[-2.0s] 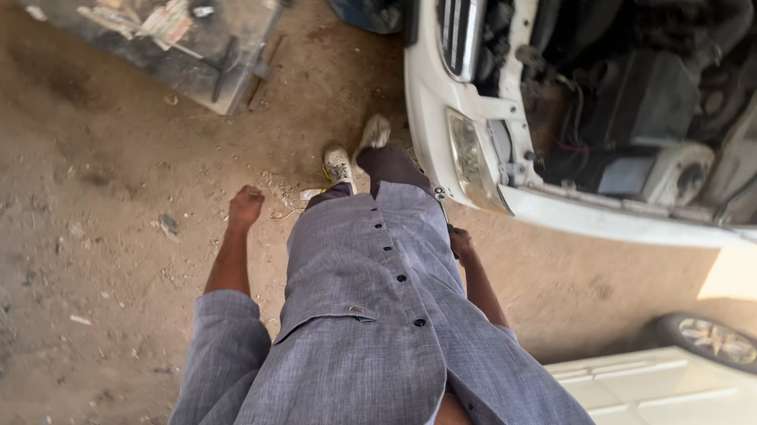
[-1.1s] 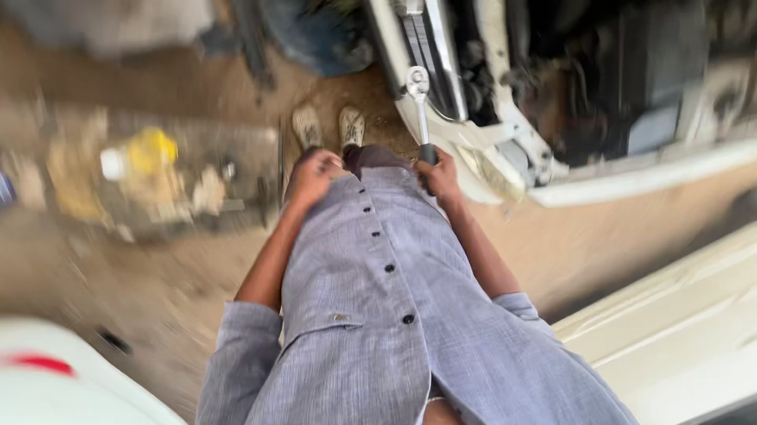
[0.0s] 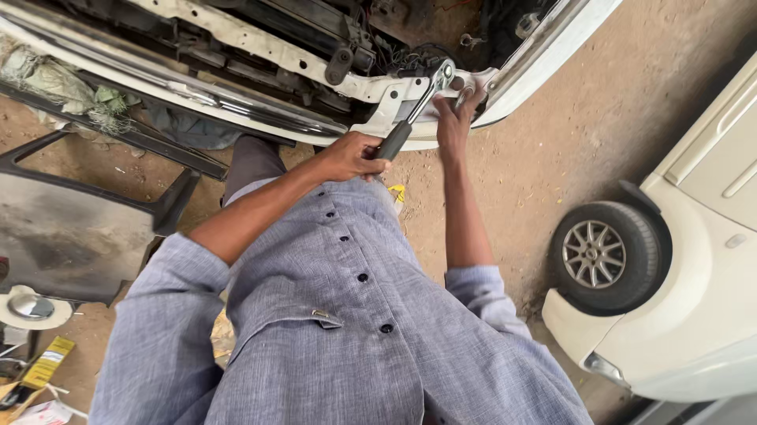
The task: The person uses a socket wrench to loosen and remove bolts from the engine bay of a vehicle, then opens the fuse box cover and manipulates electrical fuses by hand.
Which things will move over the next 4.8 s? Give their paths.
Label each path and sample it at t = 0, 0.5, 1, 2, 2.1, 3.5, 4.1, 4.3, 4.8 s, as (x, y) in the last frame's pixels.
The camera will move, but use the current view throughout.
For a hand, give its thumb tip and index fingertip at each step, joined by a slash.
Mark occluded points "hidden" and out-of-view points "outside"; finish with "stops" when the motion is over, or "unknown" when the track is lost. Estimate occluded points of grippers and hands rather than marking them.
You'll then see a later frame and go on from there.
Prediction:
chrome ratchet socket wrench with black grip: (410, 118) (390, 54) (374, 33) outside (365, 3) (351, 8) (358, 4) (356, 5) (363, 2)
left hand: (390, 165)/(380, 167) (353, 56)/(356, 46) (338, 21)/(334, 12) outside outside (324, 12)/outside (325, 15)/outside (323, 17)/outside (322, 22)/outside
right hand: (437, 97)/(470, 71) (422, 47)/(433, 38) (414, 51)/(423, 34) (413, 3)/(413, 8) outside/(416, 10) outside/(401, 8) (411, 11)/(424, 7) (402, 10)/(419, 0) outside

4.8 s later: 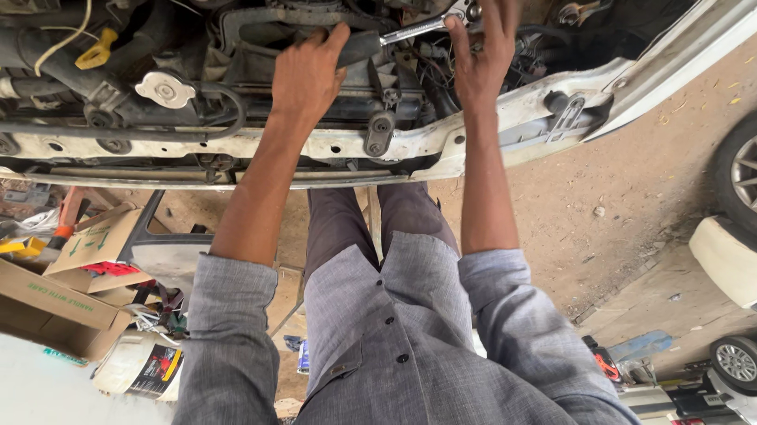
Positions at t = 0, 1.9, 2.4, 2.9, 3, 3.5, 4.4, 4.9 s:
chrome ratchet socket wrench with black grip: (388, 38) (454, 13) (426, 18) (397, 22) (395, 28) (391, 26) (390, 29) (390, 35)
right hand: (447, 17)/outside (464, 22)/(472, 4) outside/(458, 8) outside/(458, 5) (455, 1)/(454, 8) outside/(453, 19) (440, 3)/(453, 19) (433, 3)/(457, 14)

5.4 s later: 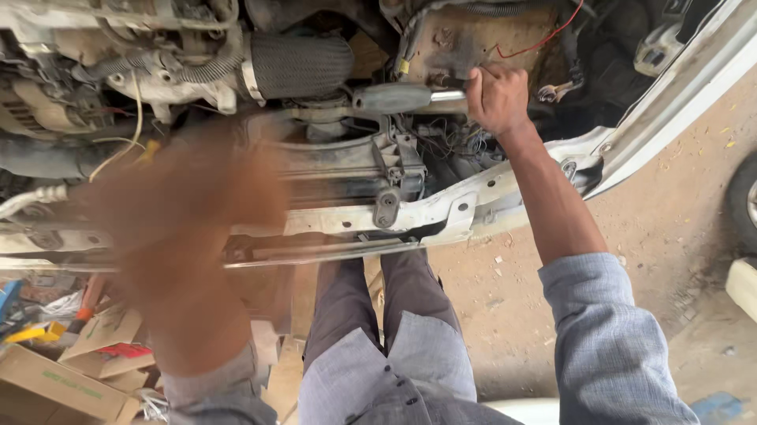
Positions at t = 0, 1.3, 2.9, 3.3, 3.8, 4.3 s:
chrome ratchet socket wrench with black grip: (431, 97) (425, 101) (395, 112) (391, 126) (398, 125) (415, 74)
left hand: (348, 206)/(340, 155) (406, 124)/(401, 84) (416, 122)/(364, 108) (413, 129)/(365, 129) (407, 112)/(375, 117) (412, 48)/(398, 56)
right hand: (471, 75)/(474, 90) (468, 75)/(470, 89) (440, 95)/(450, 109) (435, 101)/(450, 109) (445, 91)/(453, 109) (470, 60)/(468, 79)

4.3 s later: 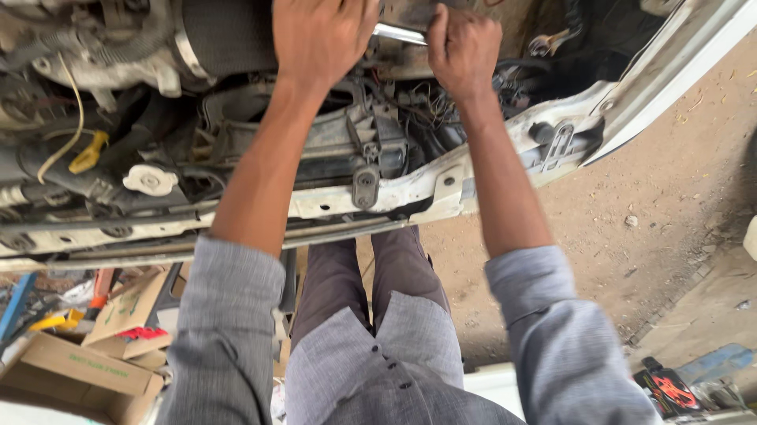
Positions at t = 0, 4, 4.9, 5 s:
chrome ratchet socket wrench with black grip: (381, 29) (369, 9) (368, 29) (367, 30)
left hand: outside/(357, 9) (375, 27)/(333, 7) (393, 34)/(338, 44) (392, 37)/(338, 51)
right hand: (444, 6)/(445, 29) outside/(468, 5) outside outside

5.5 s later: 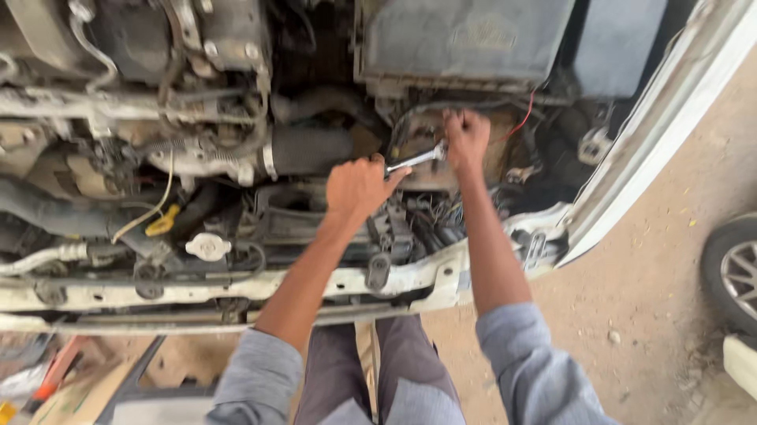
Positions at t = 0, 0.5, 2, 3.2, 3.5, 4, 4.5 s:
chrome ratchet socket wrench with black grip: (390, 169) (388, 149) (391, 170) (377, 141) (396, 181) (395, 129) (418, 193)
left hand: (409, 171)/(372, 176) (407, 159)/(366, 157) (403, 177)/(372, 168) (373, 153)/(359, 133) (400, 190)/(383, 185) (369, 120)/(369, 127) (422, 209)/(406, 202)
right hand: (450, 115)/(453, 133) (448, 117)/(453, 132) (445, 118)/(455, 136) (450, 128)/(453, 146) (429, 112)/(444, 124) (460, 131)/(460, 150) (420, 104)/(439, 113)

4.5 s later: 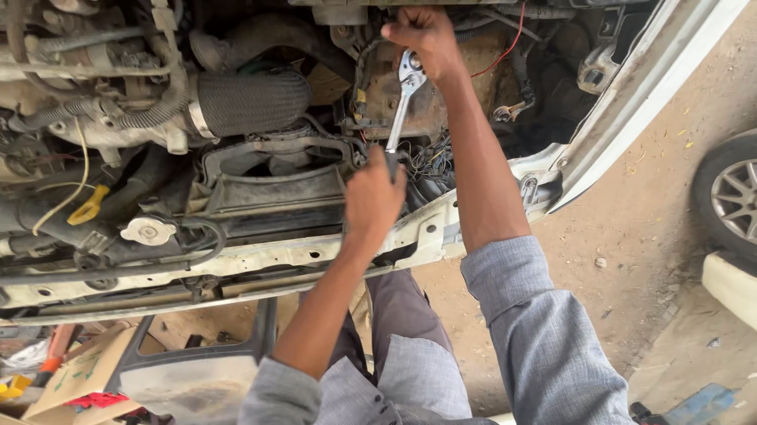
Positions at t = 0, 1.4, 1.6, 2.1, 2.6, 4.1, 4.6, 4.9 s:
chrome ratchet socket wrench with black grip: (393, 142) (383, 180) (411, 187) (383, 177) (381, 189) (464, 93) (477, 65) (463, 75)
battery cable with metal terminal clamp: (509, 112) (509, 112) (509, 112) (496, 114) (526, 59) (528, 69) (539, 51) (520, 46)
left hand: (398, 161)/(379, 153) (357, 199)/(363, 179) (377, 194)/(391, 177) (359, 198)/(366, 172) (359, 211)/(365, 187) (424, 100)/(449, 90) (434, 57)/(443, 58) (424, 80)/(427, 77)
right hand: (388, 28)/(412, 40) (458, 126)/(453, 138) (482, 148)/(478, 157) (504, 108)/(524, 80) (547, 71)/(568, 38) (526, 81)/(558, 45) (529, 54)/(556, 37) (522, 45)/(547, 33)

